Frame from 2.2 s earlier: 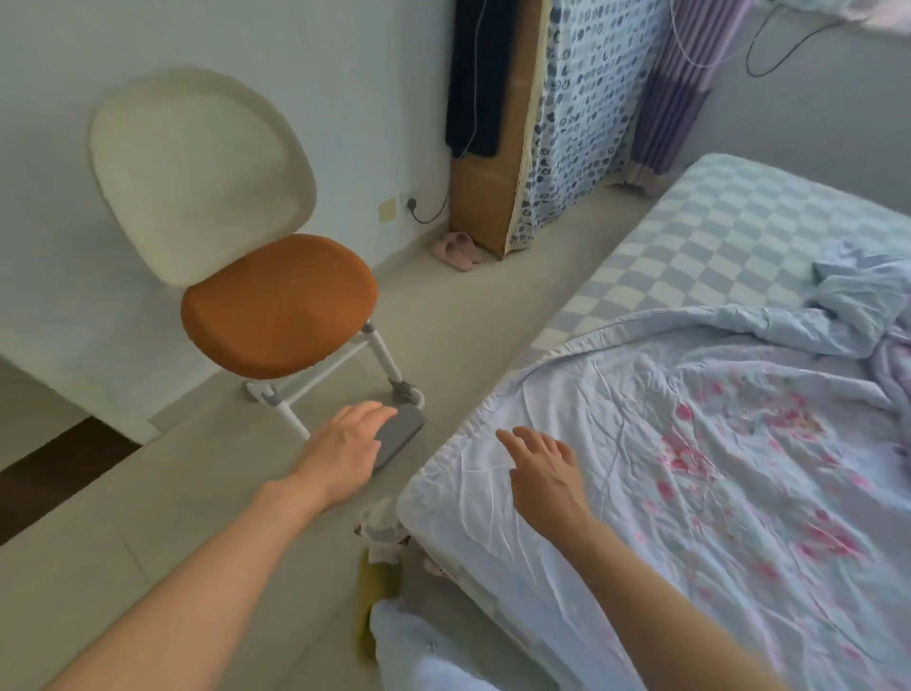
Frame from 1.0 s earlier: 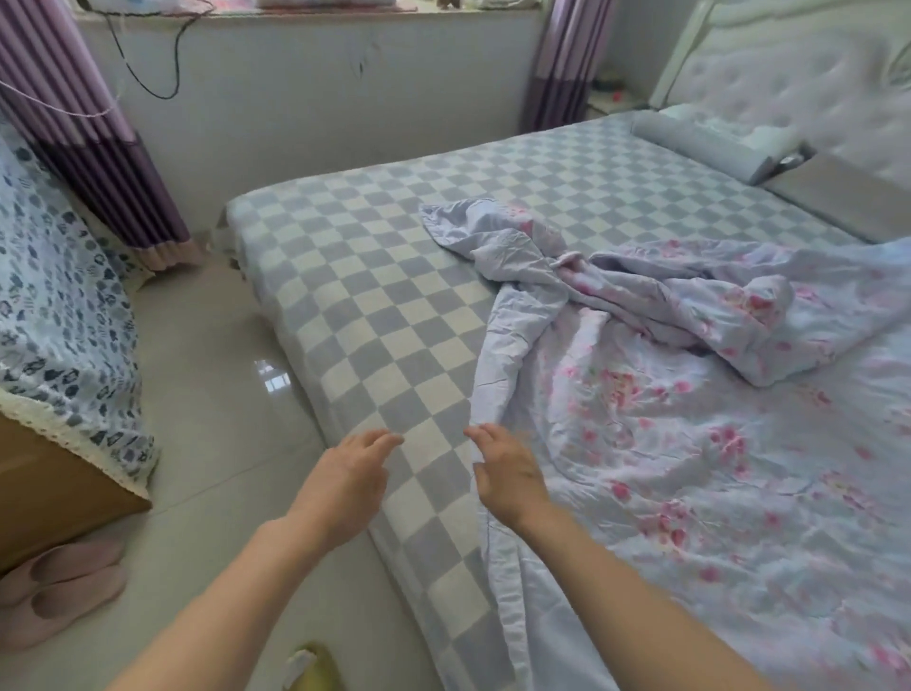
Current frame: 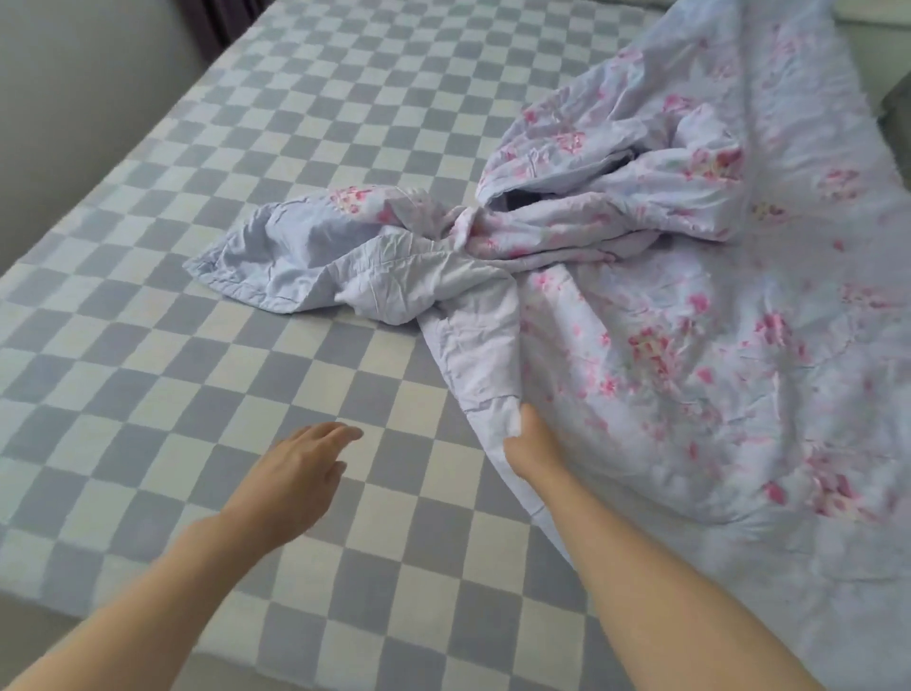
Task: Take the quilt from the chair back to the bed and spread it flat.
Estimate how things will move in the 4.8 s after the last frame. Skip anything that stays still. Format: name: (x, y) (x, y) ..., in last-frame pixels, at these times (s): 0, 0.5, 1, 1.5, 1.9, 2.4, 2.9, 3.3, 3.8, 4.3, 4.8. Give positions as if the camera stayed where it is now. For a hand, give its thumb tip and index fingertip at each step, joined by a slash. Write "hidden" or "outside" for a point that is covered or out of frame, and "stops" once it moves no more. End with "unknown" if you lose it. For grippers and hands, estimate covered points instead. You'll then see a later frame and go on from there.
pale lavender quilt with pink flowers: (669, 285) (615, 279) (516, 270) (477, 289) (456, 322) (400, 377) (345, 331) (267, 318) (293, 315) (246, 299) (40, 249)
left hand: (340, 453)/(359, 420) (349, 390)/(364, 363) (262, 362)/(247, 332) (242, 357)/(257, 343) (244, 419)/(296, 411) (123, 565)/(181, 546) (80, 424)/(106, 417) (70, 366)/(91, 355) (92, 376)/(106, 371) outside outside
right hand: (511, 433)/(513, 406) (415, 392)/(440, 378) (288, 433)/(291, 415) (255, 414)/(264, 392) (243, 477)/(260, 441) (214, 651)/(214, 642) (138, 456)/(156, 451) (95, 463)/(104, 435) (176, 334)/(184, 327) (224, 359)/(223, 363) (26, 277)/(31, 254)

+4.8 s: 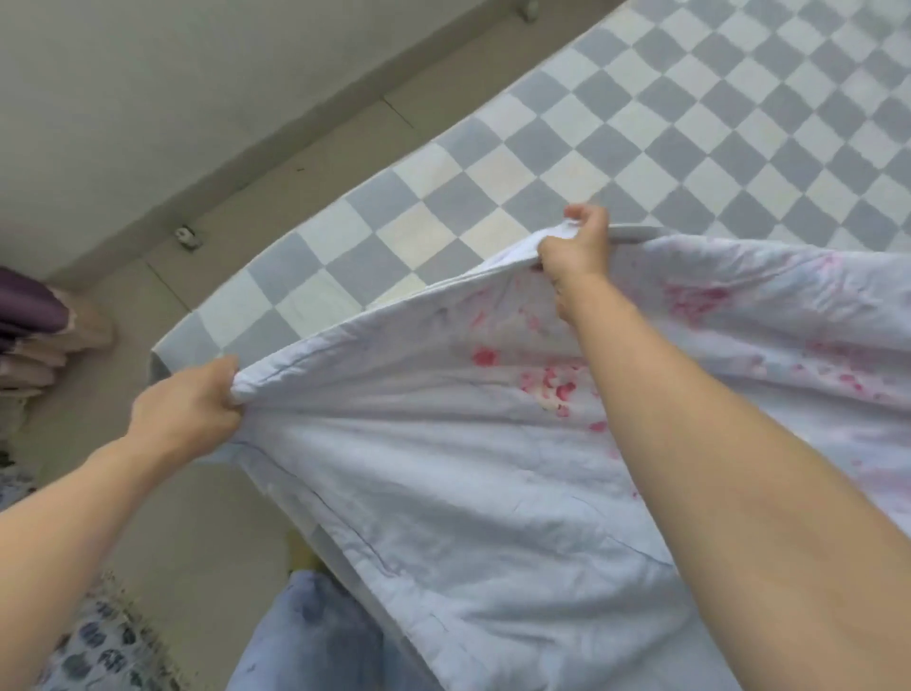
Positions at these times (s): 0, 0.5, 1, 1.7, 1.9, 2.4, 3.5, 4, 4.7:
pale lavender quilt with pink flowers: (754, 342) (440, 316) (408, 317) (791, 407) (791, 407) (791, 407) (791, 407) outside outside
left hand: (227, 399)/(226, 390) (156, 369)/(162, 361) (165, 349)/(151, 345) (306, 294)/(354, 280) (401, 415)/(451, 410) outside outside outside outside
right hand: (549, 250)/(556, 212) (385, 131)/(416, 95) (363, 196)/(394, 163) (464, 415)/(507, 356) (540, 631)/(607, 569) outside outside outside outside

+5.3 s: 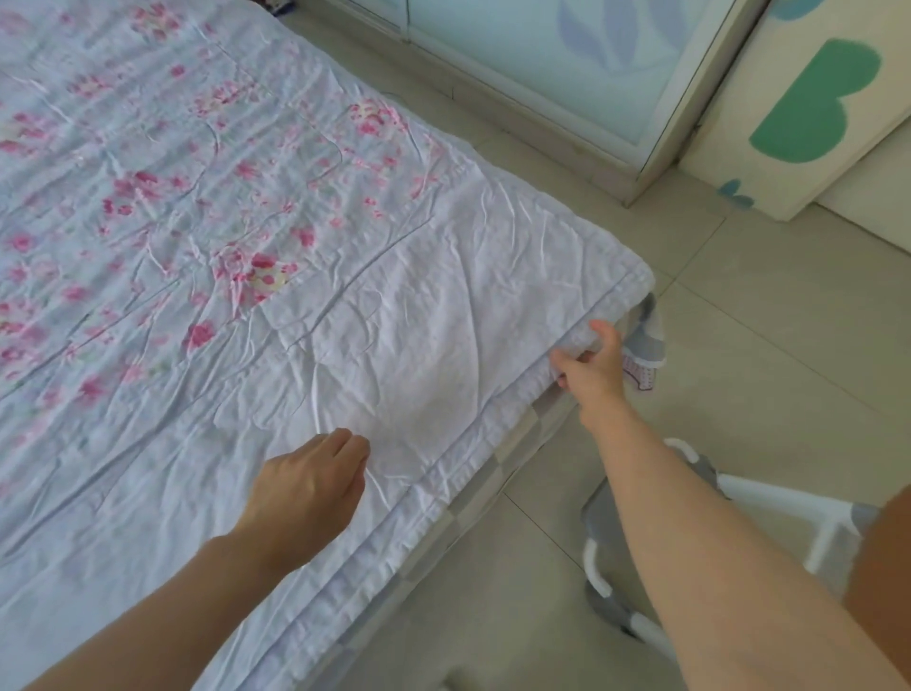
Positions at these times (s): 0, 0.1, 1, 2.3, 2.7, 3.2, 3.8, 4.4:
pale lavender quilt with pink flowers: (214, 271) (206, 269) outside outside outside outside hidden outside

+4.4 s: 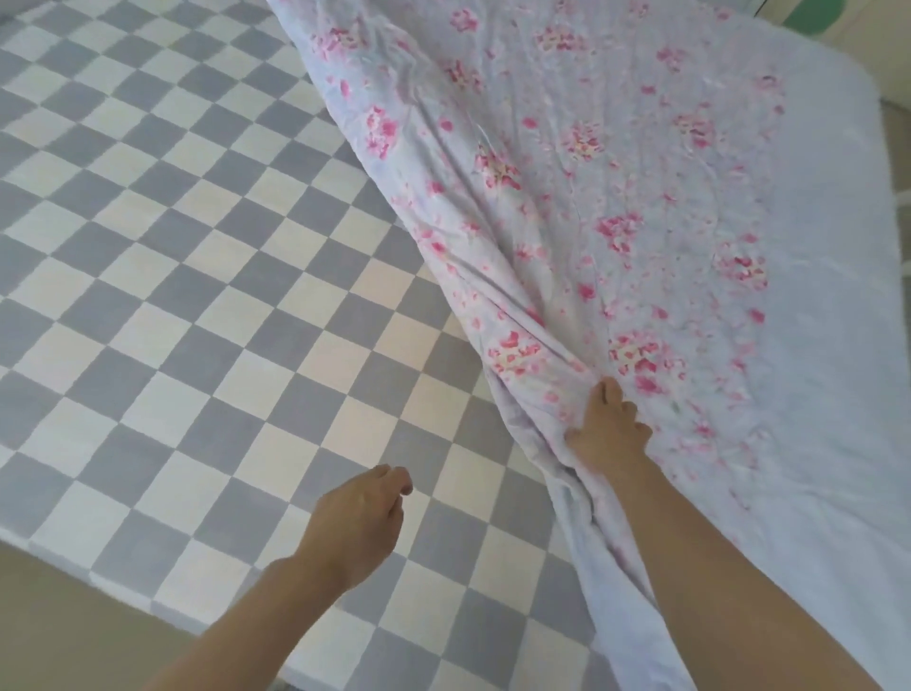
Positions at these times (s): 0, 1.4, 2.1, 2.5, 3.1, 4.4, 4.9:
pale lavender quilt with pink flowers: (598, 242) (531, 257) (476, 193) (468, 183) (423, 150) (180, 13) outside
left hand: (398, 472)/(416, 469) (205, 275)/(220, 299) (148, 234)/(190, 270) (150, 208)/(148, 213) (142, 250)/(152, 248) outside outside
right hand: (569, 424)/(608, 377) (372, 529)/(362, 546) (86, 298)/(114, 275) (87, 314)/(106, 255) (60, 295)/(41, 235) outside outside

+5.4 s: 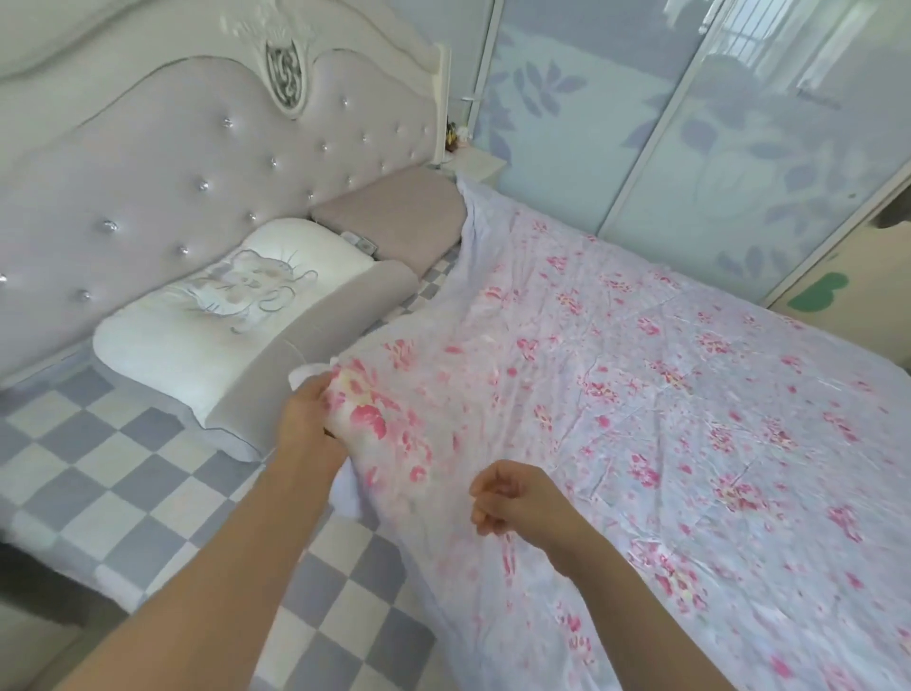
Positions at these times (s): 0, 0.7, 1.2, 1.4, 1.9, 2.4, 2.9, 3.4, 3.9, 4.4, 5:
pale lavender quilt with pink flowers: (626, 399) (527, 369) (403, 327) (402, 332) (332, 352) (345, 439) (349, 464) (432, 510) (549, 571) (646, 453) (646, 453)
left hand: (347, 384)/(348, 370) (190, 292)/(227, 342) (33, 332)/(15, 310) (4, 362)/outside outside (92, 508)/(85, 512) (98, 526)/(96, 508) (157, 669)/(206, 639) outside outside outside
right hand: (480, 498)/(469, 494) (271, 397)/(268, 386) (187, 258)/(201, 296) (129, 299)/(126, 292) (91, 427)/(98, 421) (203, 579)/(217, 556) (183, 642)/(196, 622) outside outside outside outside

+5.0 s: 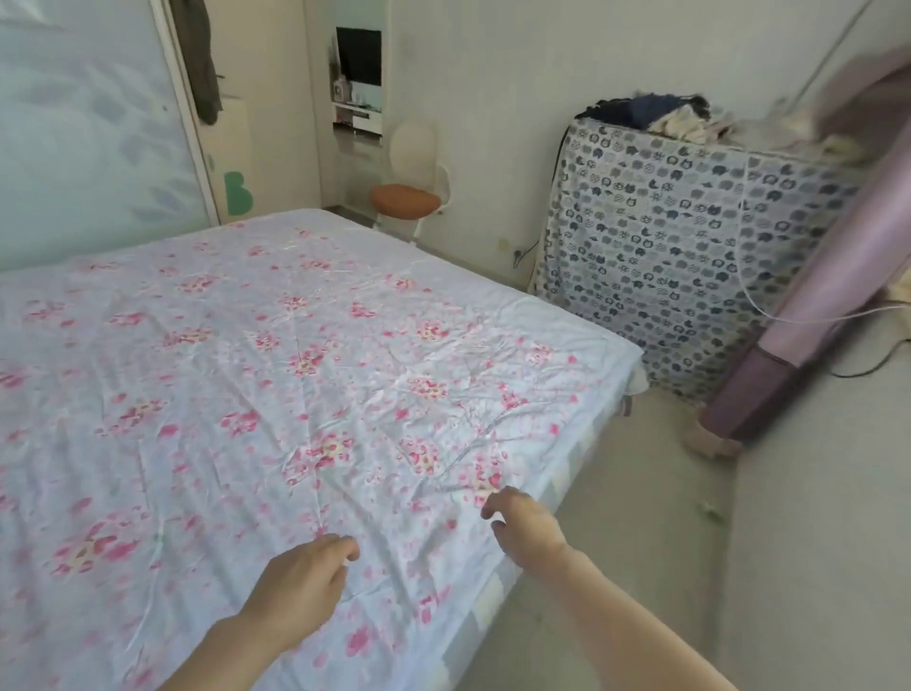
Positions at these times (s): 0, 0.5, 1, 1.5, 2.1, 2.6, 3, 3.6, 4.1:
pale lavender quilt with pink flowers: (256, 385) (256, 385) (431, 354) (181, 437) (181, 437) outside outside outside outside
left hand: (347, 544)/(364, 532) (545, 525)/(526, 494) unknown
right hand: (500, 514)/(484, 506) (592, 438)/(586, 437) (589, 437)/(580, 434) (457, 477)/(439, 474) outside outside outside outside outside

